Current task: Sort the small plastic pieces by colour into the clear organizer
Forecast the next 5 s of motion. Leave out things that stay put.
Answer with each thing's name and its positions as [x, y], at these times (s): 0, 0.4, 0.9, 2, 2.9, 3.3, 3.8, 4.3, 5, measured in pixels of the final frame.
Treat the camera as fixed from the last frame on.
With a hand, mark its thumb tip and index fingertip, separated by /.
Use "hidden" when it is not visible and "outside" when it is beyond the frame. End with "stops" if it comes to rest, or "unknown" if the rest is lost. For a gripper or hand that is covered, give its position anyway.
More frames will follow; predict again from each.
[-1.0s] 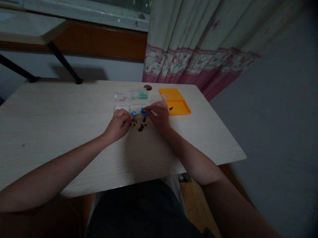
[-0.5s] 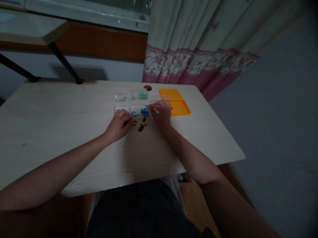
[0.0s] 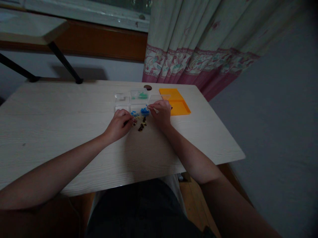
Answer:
small blue plastic piece: hidden hidden hidden [145, 115] [144, 111] [146, 107] hidden hidden hidden
left hand: [134, 120]/[135, 122] [134, 120]/[135, 122] [134, 120]/[135, 122] [125, 116]/[130, 112] [126, 116]/[130, 112] [126, 116]/[130, 112] [126, 116]/[131, 113] [133, 124]/[133, 118] [128, 124]/[131, 121]
right hand: [149, 106]/[149, 107] [149, 106]/[149, 107] [145, 111]/[146, 111] [147, 117]/[147, 118] [145, 112]/[145, 112] [149, 106]/[149, 108] stops

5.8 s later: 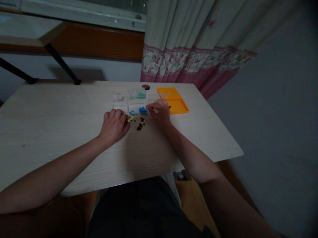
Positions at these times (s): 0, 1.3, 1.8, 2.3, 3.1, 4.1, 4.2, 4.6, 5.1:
small pale yellow plastic piece: hidden [130, 117] [132, 118] [132, 119] [152, 104] [151, 109] stops
right hand: [147, 106]/[147, 107] [137, 119]/[135, 116] [134, 122]/[133, 120] [135, 121]/[134, 120] [154, 103]/[154, 104] [154, 107]/[154, 108] stops

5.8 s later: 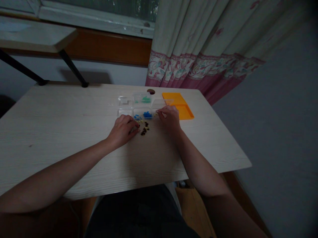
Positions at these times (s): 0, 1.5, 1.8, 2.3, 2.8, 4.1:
small pale yellow plastic piece: [139, 128] [136, 122] [136, 122] [135, 122] [135, 122] [162, 107]
left hand: [138, 130]/[138, 127] [134, 122]/[134, 124] [134, 121]/[133, 125] [134, 121]/[132, 126] [134, 121]/[134, 125] [135, 124]/[139, 122]
right hand: [158, 111]/[157, 112] [138, 127]/[137, 123] [136, 126]/[135, 123] [136, 126]/[136, 126] [138, 125]/[136, 124] [164, 106]/[162, 107]

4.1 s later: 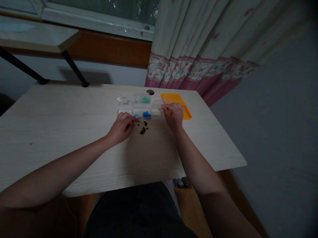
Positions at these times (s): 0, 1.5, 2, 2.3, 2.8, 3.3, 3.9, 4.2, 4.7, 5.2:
small pale yellow plastic piece: hidden hidden hidden hidden hidden hidden [140, 128] [139, 124] [136, 121] [136, 121]
left hand: [135, 123]/[139, 122] [137, 129]/[142, 126] [137, 130]/[144, 128] [137, 130]/[142, 127] [138, 130]/[141, 128] [136, 130]/[140, 129] [138, 131]/[139, 129] [137, 127]/[137, 127] [133, 121]/[132, 123] [134, 121]/[132, 125]
right hand: [163, 106]/[161, 108] [159, 111]/[158, 112] [158, 111]/[158, 112] [158, 111]/[158, 112] [158, 111]/[158, 112] [158, 111]/[158, 112] [159, 111]/[158, 112] [157, 111]/[157, 113] [139, 125]/[138, 121] [138, 124]/[136, 124]

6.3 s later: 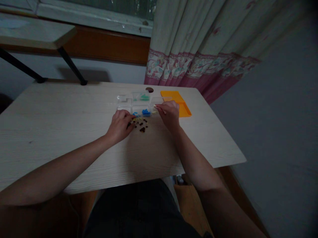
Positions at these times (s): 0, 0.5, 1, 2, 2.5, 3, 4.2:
small pale yellow plastic piece: hidden hidden hidden [137, 123] [135, 121] [135, 118] [143, 115]
left hand: [134, 124]/[136, 118] [134, 124]/[136, 120] [135, 125]/[136, 123] [135, 125]/[136, 124] [134, 123]/[135, 123] [133, 118]/[132, 120] [133, 121]/[136, 119]
right hand: [156, 107]/[155, 106] [159, 108]/[159, 110] [159, 109]/[160, 111] [158, 108]/[157, 109] [148, 114]/[148, 115] [137, 124]/[136, 120] [145, 115]/[144, 115]

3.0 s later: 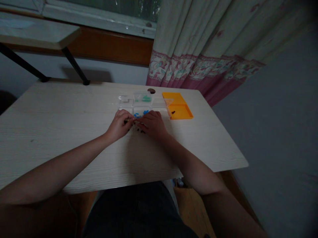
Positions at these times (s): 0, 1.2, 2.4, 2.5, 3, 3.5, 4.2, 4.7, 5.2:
small pale yellow plastic piece: [136, 119] [144, 116] hidden hidden hidden hidden hidden hidden hidden
small pale yellow plastic piece: hidden hidden hidden hidden [136, 129] [134, 121] [135, 117] stops
left hand: [134, 119]/[133, 121] [135, 122]/[137, 120] [135, 137]/[134, 135] [137, 137]/[135, 135] [136, 130]/[135, 130] [134, 125]/[134, 124] [134, 116]/[132, 121] stops
right hand: [138, 124]/[137, 121] [146, 116]/[145, 116] [167, 105]/[166, 105] [165, 107]/[164, 107] [162, 110]/[161, 111] [164, 108]/[162, 110] [137, 121]/[135, 119] [137, 121]/[134, 121] [137, 122]/[134, 121]

